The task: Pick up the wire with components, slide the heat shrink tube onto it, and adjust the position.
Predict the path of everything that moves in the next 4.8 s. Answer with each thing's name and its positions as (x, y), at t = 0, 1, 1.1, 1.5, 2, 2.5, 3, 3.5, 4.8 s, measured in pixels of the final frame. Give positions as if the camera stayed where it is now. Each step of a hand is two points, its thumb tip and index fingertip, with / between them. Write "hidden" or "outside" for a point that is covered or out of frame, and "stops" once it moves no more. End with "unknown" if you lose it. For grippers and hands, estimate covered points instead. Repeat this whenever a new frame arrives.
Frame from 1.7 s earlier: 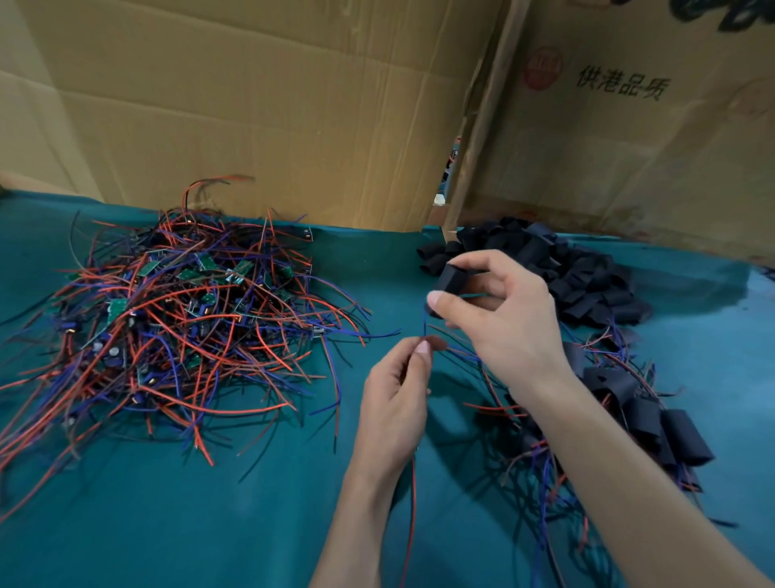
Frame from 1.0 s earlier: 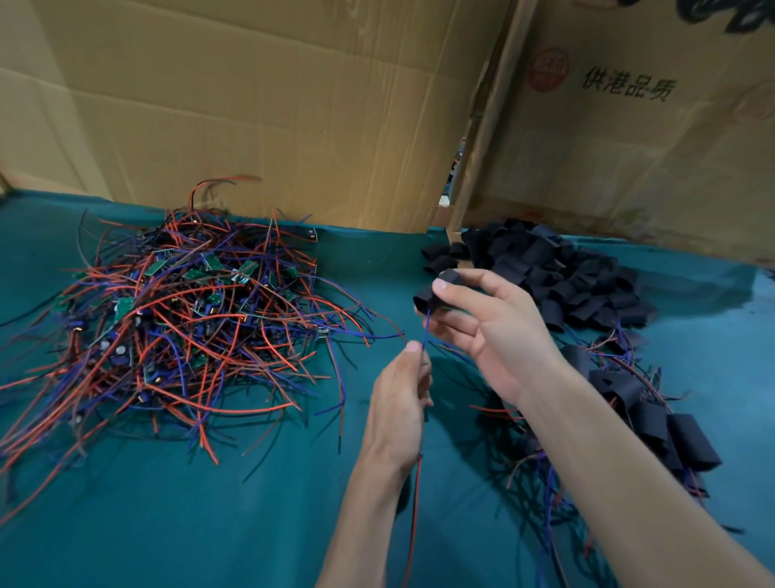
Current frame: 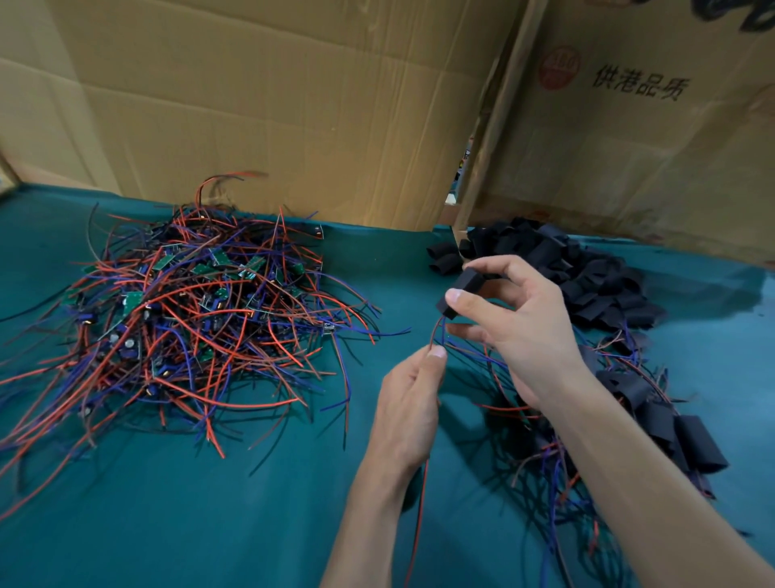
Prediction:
small circuit board with red and blue wires: (430, 383) (438, 358) (437, 359) (442, 357) (448, 357) (530, 347) hidden hidden hidden
black heat shrink tube: (460, 293) (502, 272) (498, 282) (477, 315) (470, 332) (529, 332) hidden hidden hidden
small circuit board with red and blue wires: (328, 327) (328, 327) (328, 327) (328, 327) (328, 327) (328, 327) (325, 327) (337, 329) (439, 377)
left hand: (443, 346)/(429, 385) (448, 372)/(450, 346) (447, 371)/(444, 348) (461, 371)/(448, 345) (444, 366)/(441, 351) (461, 365)/(444, 359) (437, 375)/(444, 376) (456, 391)/(474, 382) (435, 369)/(465, 373)
right hand: (450, 294)/(464, 272) (491, 275)/(511, 254) (486, 282)/(507, 263) (468, 314)/(499, 311) (458, 330)/(467, 326) (514, 336)/(509, 331) (329, 345)/(342, 331) (395, 276)/(394, 276) (541, 304)/(552, 306)

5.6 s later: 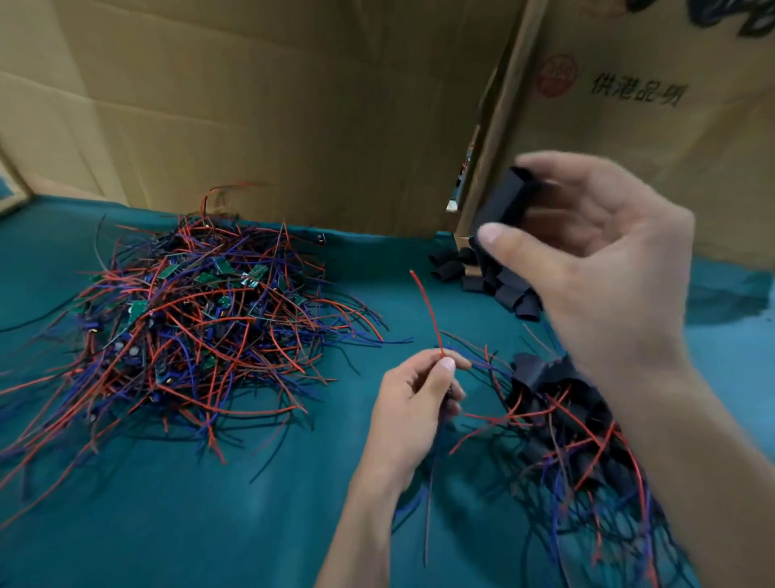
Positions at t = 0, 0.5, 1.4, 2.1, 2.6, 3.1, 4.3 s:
small circuit board with red and blue wires: (443, 390) (440, 385) (459, 374) (608, 354) hidden hidden hidden
black heat shrink tube: (504, 211) (439, 327) (468, 349) (610, 344) hidden hidden hidden
small circuit board with red and black wires: hidden hidden hidden hidden (280, 312) (338, 202) (446, 390)
left hand: (448, 363)/(472, 372) (445, 360)/(457, 373) (451, 378)/(443, 350) (434, 368)/(443, 361) (416, 380)/(434, 368) (416, 370)/(430, 358) (449, 367)/(464, 368)
right hand: (481, 228)/(515, 167) (436, 346)/(433, 303) (460, 353)/(471, 331) (611, 341)/(623, 341) (274, 325)/(267, 309) (336, 197)/(341, 214) (516, 323)/(534, 308)

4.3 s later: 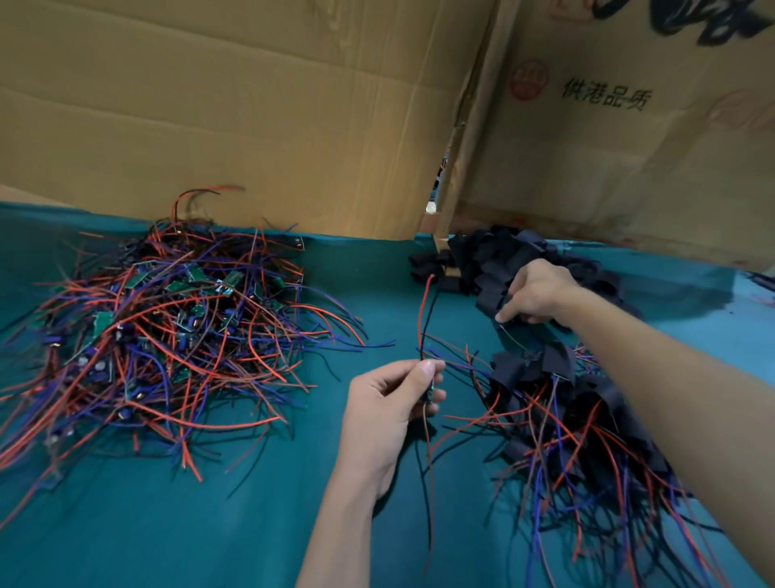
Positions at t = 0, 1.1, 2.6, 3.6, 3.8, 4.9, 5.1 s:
small circuit board with red and black wires: (427, 390) (420, 386) (419, 368) (430, 376) (475, 358) hidden hidden
black heat shrink tube: hidden (453, 322) (431, 336) (435, 366) (478, 349) hidden hidden
small circuit board with red and black wires: hidden hidden hidden hidden hidden (214, 278) (332, 323)
left hand: (431, 367)/(445, 368) (421, 365)/(436, 358) (438, 373)/(435, 357) (433, 373)/(430, 359) (448, 367)/(443, 365) (390, 363)/(405, 359) (352, 346)/(387, 342)
right hand: (496, 321)/(513, 306) (426, 331)/(452, 292) (417, 328)/(440, 313) (418, 351)/(433, 357) (463, 339)/(462, 342) (287, 274)/(311, 293) (386, 299)/(408, 323)

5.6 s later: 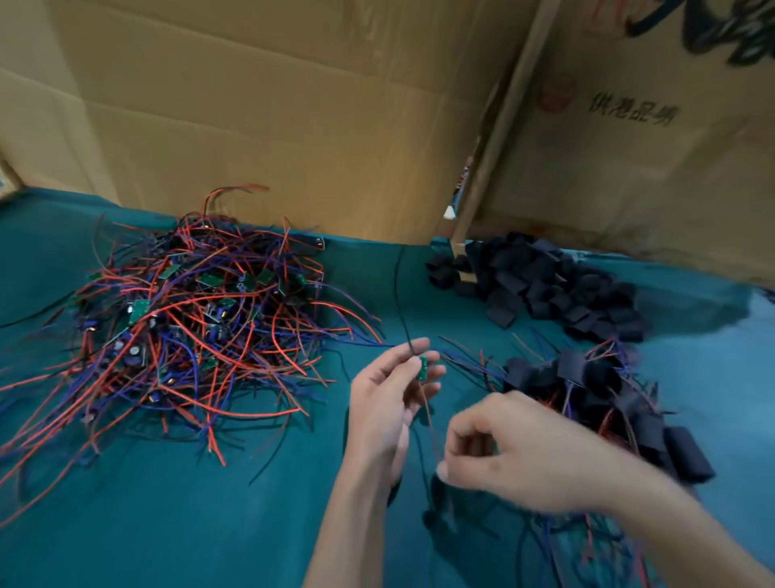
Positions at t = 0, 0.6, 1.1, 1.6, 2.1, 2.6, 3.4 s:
small circuit board with red and black wires: (423, 369) (414, 382) (412, 378) (414, 377) (416, 379) (426, 369) (443, 357)
black heat shrink tube: hidden hidden (481, 341) (503, 296) (470, 295) (442, 344) (453, 339)
left hand: (418, 363)/(428, 347) (424, 361)/(433, 357) (422, 358)/(431, 353) (421, 359)/(430, 353) (426, 360)/(435, 355) (437, 377)/(423, 340) (446, 376)/(437, 367)
right hand: (439, 472)/(464, 479) (488, 319)/(502, 309) (479, 343)/(478, 334) (499, 289)/(502, 284) (475, 285)/(477, 290) (438, 338)/(455, 325) (459, 331)/(457, 325)

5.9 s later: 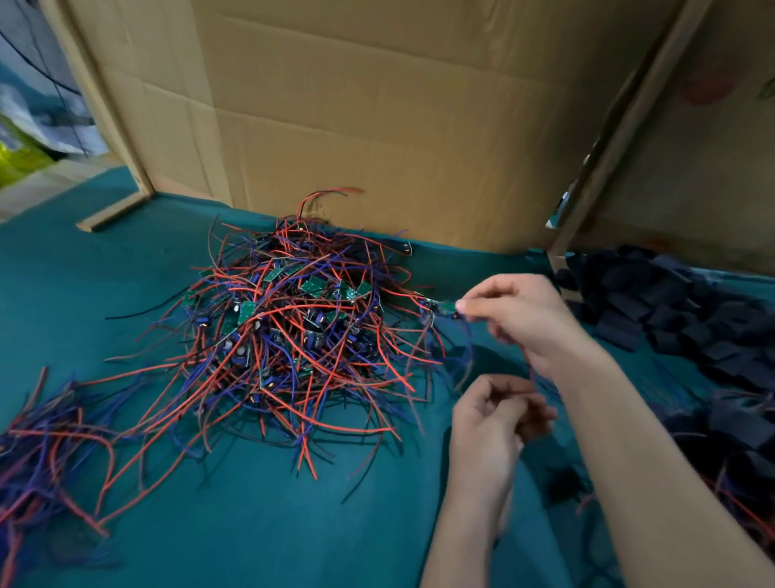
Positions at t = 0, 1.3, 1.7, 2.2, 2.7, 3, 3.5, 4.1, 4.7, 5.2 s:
small circuit board with red, black and blue wires: (446, 308) (549, 394) (543, 394) (540, 396) (531, 395) (532, 393) (533, 394) (549, 352) (559, 360) hidden
black heat shrink tube: hidden hidden (612, 327) (617, 344) (654, 267) (595, 295) (548, 342) (582, 327) (568, 349) hidden
left hand: (523, 411)/(533, 395) (543, 357)/(554, 340) (562, 364)/(584, 349) (565, 354)/(589, 350) (562, 352)/(580, 346) (564, 352)/(580, 347) (542, 375)/(545, 334) (549, 358)/(545, 347) (563, 360)/(575, 351) (544, 360)/(554, 350)
right hand: (457, 308)/(464, 309) (580, 409)/(565, 416) (604, 342)/(629, 338) (589, 355)/(623, 342) (664, 252)/(664, 261) (605, 281)/(596, 291) (547, 329)/(552, 333) (589, 304)/(594, 300) (572, 319)/(569, 325) (767, 393)/outside

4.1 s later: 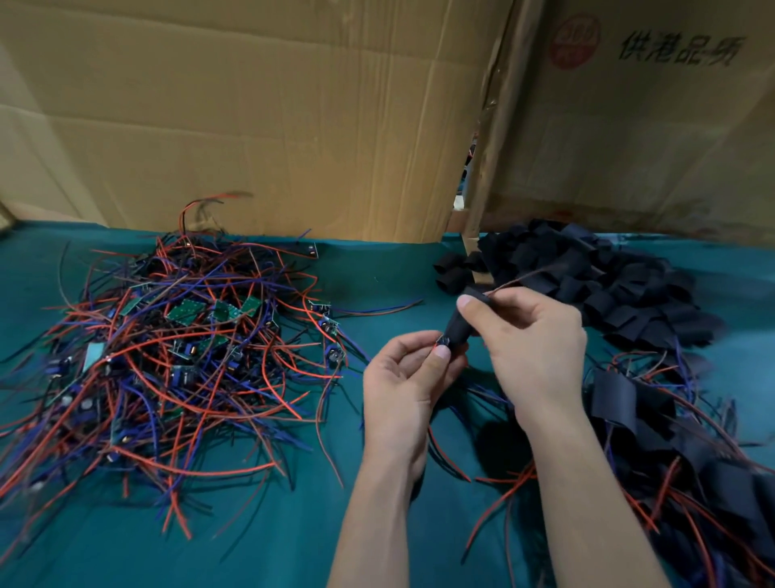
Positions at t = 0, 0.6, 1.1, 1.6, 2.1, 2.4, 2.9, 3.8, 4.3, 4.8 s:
black heat shrink tube: (464, 318) (455, 342) hidden hidden hidden hidden hidden hidden hidden hidden
small circuit board with red, black and blue wires: hidden hidden hidden (332, 324) (383, 179) (435, 331) (444, 363) (453, 373) (453, 378) (451, 383)
black heat shrink tube: hidden hidden hidden hidden hidden hidden (519, 302) (480, 240) (474, 216) (467, 288)
left hand: (445, 352)/(440, 340) (457, 352)/(464, 343) (442, 354)/(448, 343) (443, 363)/(452, 365) (454, 386)/(474, 381) (414, 326)/(445, 326) (435, 336)/(460, 351) (451, 344)/(466, 342) (457, 349)/(475, 351) (463, 365)/(481, 344)
right hand: (464, 293)/(475, 287) (450, 311)/(458, 315) (624, 368)/(660, 389) (349, 324)/(339, 315) (374, 182)/(377, 180) (439, 337)/(449, 335) (516, 312)/(521, 294) (482, 228)/(485, 235) (479, 205)/(488, 207) (452, 285)/(481, 261)

